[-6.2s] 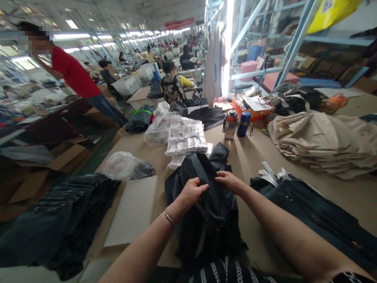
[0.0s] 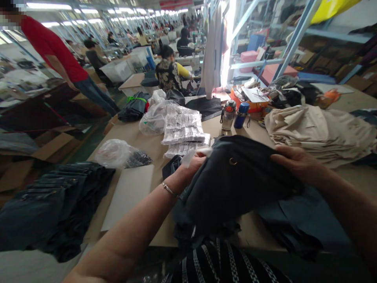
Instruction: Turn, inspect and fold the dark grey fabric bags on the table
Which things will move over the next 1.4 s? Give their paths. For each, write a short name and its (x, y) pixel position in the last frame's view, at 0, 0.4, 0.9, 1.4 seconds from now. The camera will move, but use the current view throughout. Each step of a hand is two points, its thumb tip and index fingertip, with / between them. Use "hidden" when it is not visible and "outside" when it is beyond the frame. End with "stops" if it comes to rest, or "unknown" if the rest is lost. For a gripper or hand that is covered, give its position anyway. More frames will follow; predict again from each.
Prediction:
dark grey fabric bag: (233, 182) (296, 201) (286, 191) (286, 191)
dark grey fabric bag: hidden (179, 180) (184, 191) (174, 200)
left hand: (212, 160)/(211, 155) (193, 186)/(193, 185) (178, 183)/(177, 186) (172, 188)/(172, 190)
right hand: (269, 159)/(269, 163) (271, 180)/(269, 175) (195, 178)/(192, 176) (191, 173)/(189, 176)

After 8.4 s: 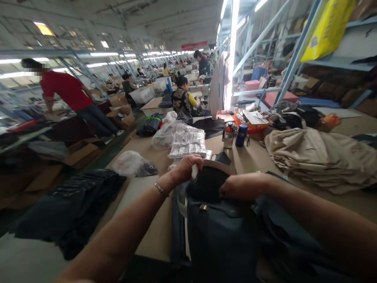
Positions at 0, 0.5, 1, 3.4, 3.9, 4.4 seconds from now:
dark grey fabric bag: (219, 224) (241, 217) (282, 222) (269, 193) (269, 193) hidden
dark grey fabric bag: hidden hidden (206, 219) (197, 200) (197, 215) (307, 228)
left hand: (196, 170)/(199, 173) (235, 168)/(237, 164) (189, 219)/(187, 219) (172, 191)/(172, 194) (207, 174)/(206, 177) (198, 198)/(198, 197)
right hand: (231, 177)/(237, 191) (247, 170)/(241, 173) (286, 198)/(282, 192) unknown

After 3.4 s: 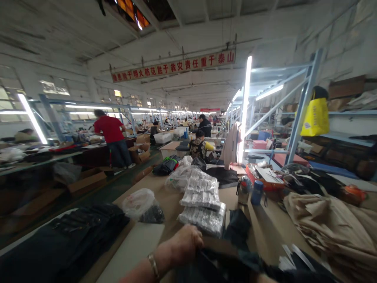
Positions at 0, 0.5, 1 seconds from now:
dark grey fabric bag: (224, 263) outside outside
left hand: (194, 244)/(194, 248) (238, 228)/(237, 231) (215, 268)/(215, 266)

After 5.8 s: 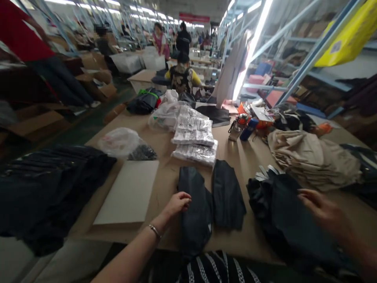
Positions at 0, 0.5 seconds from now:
left hand: (191, 199)/(191, 198) (196, 207)/(197, 205)

